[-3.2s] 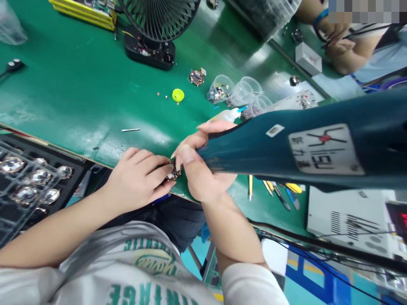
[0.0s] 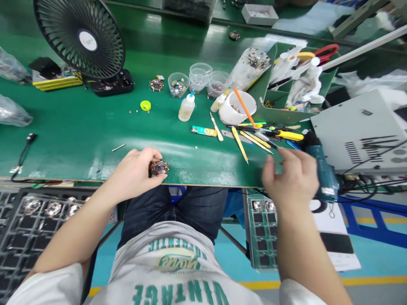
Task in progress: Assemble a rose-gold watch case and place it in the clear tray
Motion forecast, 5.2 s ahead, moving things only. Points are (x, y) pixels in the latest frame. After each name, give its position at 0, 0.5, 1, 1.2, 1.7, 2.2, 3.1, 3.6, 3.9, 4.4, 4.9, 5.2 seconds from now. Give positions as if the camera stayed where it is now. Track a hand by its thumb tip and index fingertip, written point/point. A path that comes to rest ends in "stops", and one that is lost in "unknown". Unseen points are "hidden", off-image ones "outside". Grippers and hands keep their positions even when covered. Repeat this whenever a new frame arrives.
rose-gold watch case: (158, 169) (166, 178) (169, 180) (173, 178) (171, 180) (170, 179) (169, 180) (167, 181) (169, 180) (170, 169) stops
black pen with clear cap: (270, 142) (270, 142) (270, 142) (270, 142) (270, 142) (270, 142) (270, 142) (270, 142) (270, 142) (282, 149) (319, 168) (275, 179)
left hand: (162, 171)/(160, 160) (180, 183)/(168, 176) (182, 186)/(171, 162) (180, 180)/(178, 163) (180, 179)/(180, 165) (174, 176)/(177, 171) (170, 176)/(175, 172) (176, 179)/(175, 171) (173, 177)/(176, 172) (172, 174)/(176, 155) (166, 180)/(165, 158) (167, 175)/(164, 161)
right hand: (267, 155)/(274, 146) (172, 189)/(172, 175) (178, 193)/(184, 177) (182, 191)/(187, 179) (179, 191)/(182, 179) (176, 191)/(179, 179) (174, 192)/(175, 184) (175, 194)/(182, 181) (172, 196)/(181, 181) (282, 157)/(281, 146) (296, 159)/(292, 159) (196, 170)/(190, 162)

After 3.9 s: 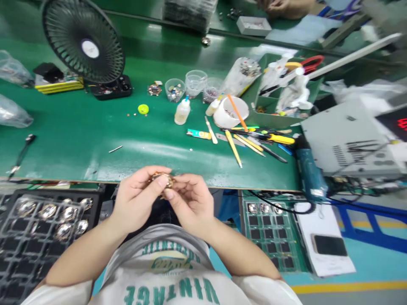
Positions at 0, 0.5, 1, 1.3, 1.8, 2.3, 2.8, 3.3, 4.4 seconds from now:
rose-gold watch case: (162, 180) (164, 171) (160, 171) stops
black pen with clear cap: (272, 152) (274, 152) (309, 169) (251, 175) (175, 147) (168, 154) (170, 152) (162, 152) (161, 153)
left hand: (166, 177)/(169, 172) (167, 175)/(170, 157) (161, 181)/(160, 160) (161, 177)/(159, 163) (163, 171)/(159, 161) (166, 172)/(155, 162) (167, 174)/(157, 157) (161, 170)/(159, 164) (161, 170)/(158, 164)
right hand: (164, 196)/(173, 181) (271, 159)/(270, 149) (283, 161)/(279, 161) (188, 171)/(183, 163) (175, 158)/(171, 154) (169, 167)/(168, 172) (172, 165)/(170, 166) (165, 164)/(165, 169) (165, 164)/(166, 168)

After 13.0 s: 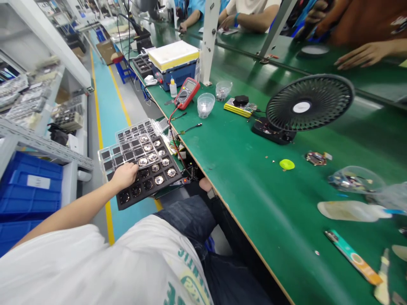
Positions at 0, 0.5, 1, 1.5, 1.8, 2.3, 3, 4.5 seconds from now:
clear plastic compartment tray: (128, 157) (126, 151) (133, 148) (212, 181) (237, 182) (233, 182) (230, 182) (229, 182)
rose-gold watch case: (155, 168) (155, 168) (155, 168) (155, 168) (155, 168) (154, 169) (219, 172) (245, 187)
left hand: (139, 174)/(137, 168) (137, 165)/(135, 159) (142, 167)/(136, 173) (196, 207)/(191, 210) (182, 191)/(182, 187) (155, 169)/(151, 166) (216, 173)/(217, 161) unknown

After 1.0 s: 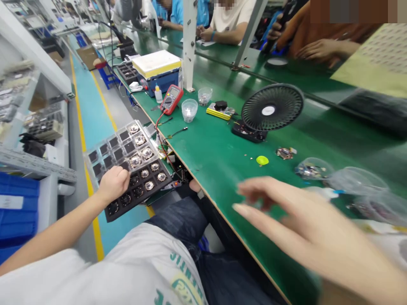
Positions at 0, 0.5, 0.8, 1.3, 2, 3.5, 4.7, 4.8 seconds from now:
clear plastic compartment tray: (121, 154) (199, 180) (221, 179) (218, 180) (215, 179) (214, 180) (217, 182) (218, 183)
rose-gold watch case: (145, 173) (145, 173) (145, 173) (144, 175) (205, 171) (229, 183) stops
rose-gold watch case: (149, 186) (149, 186) (149, 186) (149, 186) (149, 186) hidden (236, 161) (236, 161)
left hand: (131, 173)/(125, 180) (185, 207)/(181, 210) (172, 193)/(172, 189) (145, 174)/(141, 171) (202, 172)/(203, 161) unknown

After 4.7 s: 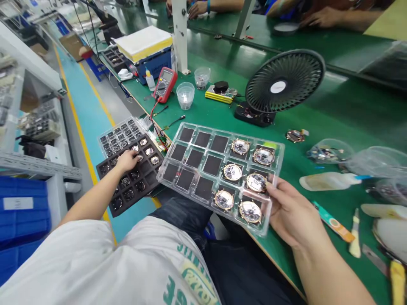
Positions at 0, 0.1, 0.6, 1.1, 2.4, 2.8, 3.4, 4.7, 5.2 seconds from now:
rose-gold watch case: (138, 158) (139, 158) (140, 156) (180, 133) (219, 147) stops
rose-gold watch case: (135, 148) (135, 148) (135, 148) hidden (136, 152) (135, 148) (125, 139) (212, 167) (212, 167)
left hand: (140, 158)/(137, 154) (140, 158)/(135, 154) (141, 157)/(136, 155) (182, 135)/(177, 124) (143, 153)/(140, 149) (143, 146)/(140, 143) (136, 139)/(127, 138) unknown
right hand: (262, 178)/(260, 176) (262, 179)/(260, 175) (262, 180)/(260, 174) (267, 184)/(264, 179) (269, 186)/(263, 180) (269, 185)/(263, 180) (266, 185)/(263, 180) (261, 182)/(260, 177) (267, 184)/(262, 181)

